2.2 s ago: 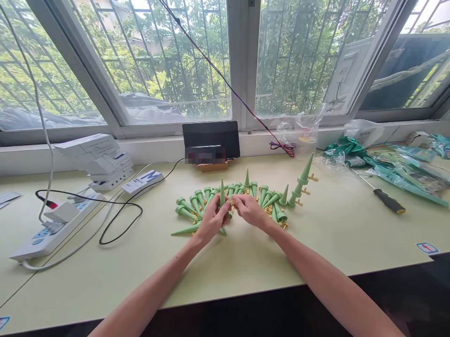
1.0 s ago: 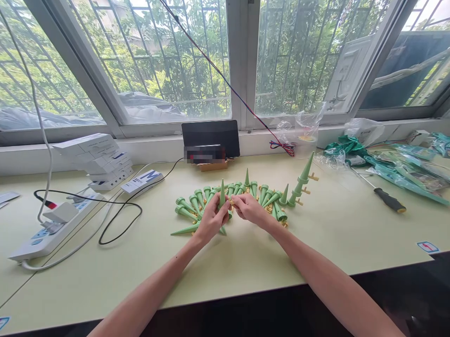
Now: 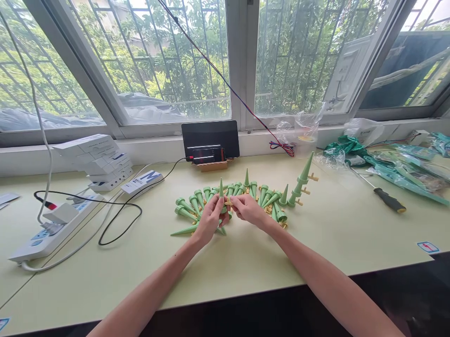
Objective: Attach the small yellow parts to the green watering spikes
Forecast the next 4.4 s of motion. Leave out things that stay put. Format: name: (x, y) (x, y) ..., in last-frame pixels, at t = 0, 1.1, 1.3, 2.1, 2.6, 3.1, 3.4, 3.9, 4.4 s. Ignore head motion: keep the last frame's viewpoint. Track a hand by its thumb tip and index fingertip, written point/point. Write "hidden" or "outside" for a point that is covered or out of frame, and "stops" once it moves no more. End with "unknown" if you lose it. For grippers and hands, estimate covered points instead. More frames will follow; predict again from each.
green watering spike: (221, 198) (227, 201) (231, 203) (238, 198) (276, 172) (289, 176) (288, 178) (287, 183) (285, 189)
small yellow valve: (229, 203) (234, 207) (237, 210) hidden hidden hidden hidden hidden hidden
left hand: (226, 198)/(228, 204) (233, 203)/(231, 210) (236, 207)/(234, 213) (232, 205)/(234, 200) (234, 206)/(235, 207) (235, 208)/(236, 208) (236, 209)/(237, 210) stops
right hand: (229, 197)/(239, 210) (232, 192)/(232, 193) (233, 193)/(234, 198) (243, 189)/(243, 193) (280, 161)/(278, 166) (292, 166)/(288, 168) (293, 168)/(289, 171) (291, 171)/(288, 176) (289, 175)/(286, 180)

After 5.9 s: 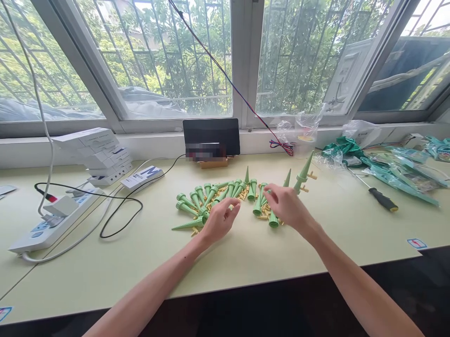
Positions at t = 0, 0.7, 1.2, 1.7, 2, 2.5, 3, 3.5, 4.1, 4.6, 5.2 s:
green watering spike: (252, 190) (252, 190) (252, 193) (252, 193) (251, 196) (245, 204) (239, 204) (239, 205) (235, 196) (229, 203) (230, 205)
left hand: (239, 206)/(239, 208) (238, 208)/(239, 212) (236, 204)/(236, 209) (236, 205)/(237, 207) (236, 205)/(237, 207) (235, 206)/(237, 206) (239, 214)/(240, 207) (240, 212)/(240, 205) (230, 195)/(226, 192) (224, 190)/(227, 196) (226, 192)/(231, 193)
right hand: (266, 194)/(263, 195) (256, 185)/(254, 189) (251, 189)/(249, 190) (252, 197)/(247, 192) (251, 200)/(245, 191) (243, 208)/(238, 196) (241, 206)/(237, 196) (240, 206)/(235, 197) (248, 190)/(246, 194) (247, 194)/(243, 195) (250, 195)/(241, 196)

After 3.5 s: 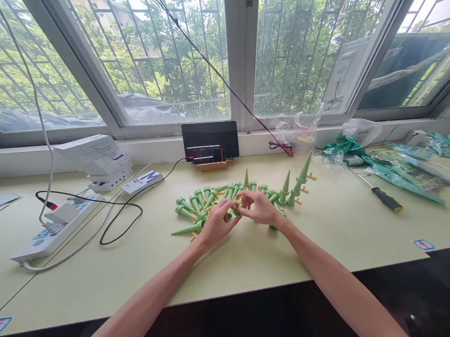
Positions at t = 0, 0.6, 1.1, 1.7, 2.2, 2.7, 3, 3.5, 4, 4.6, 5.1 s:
green watering spike: (237, 209) (232, 200) (227, 207) (227, 210) stops
left hand: (239, 215)/(239, 208) (228, 199)/(224, 195) (223, 194)/(226, 200) (224, 196)/(229, 196) (225, 197)/(230, 198) (226, 197)/(230, 199) (227, 198)/(232, 197) (228, 198)/(232, 196) (228, 198)/(232, 196) (226, 198)/(229, 201) (226, 196)/(228, 200)
right hand: (239, 209)/(234, 200) (247, 193)/(246, 197) (247, 197)/(242, 198) (250, 198)/(241, 199) (249, 200)/(241, 199) (249, 204)/(245, 203) (250, 206)/(245, 204) (248, 206)/(245, 205) (249, 203)/(246, 204) (242, 202)/(243, 200) (237, 203)/(239, 201)

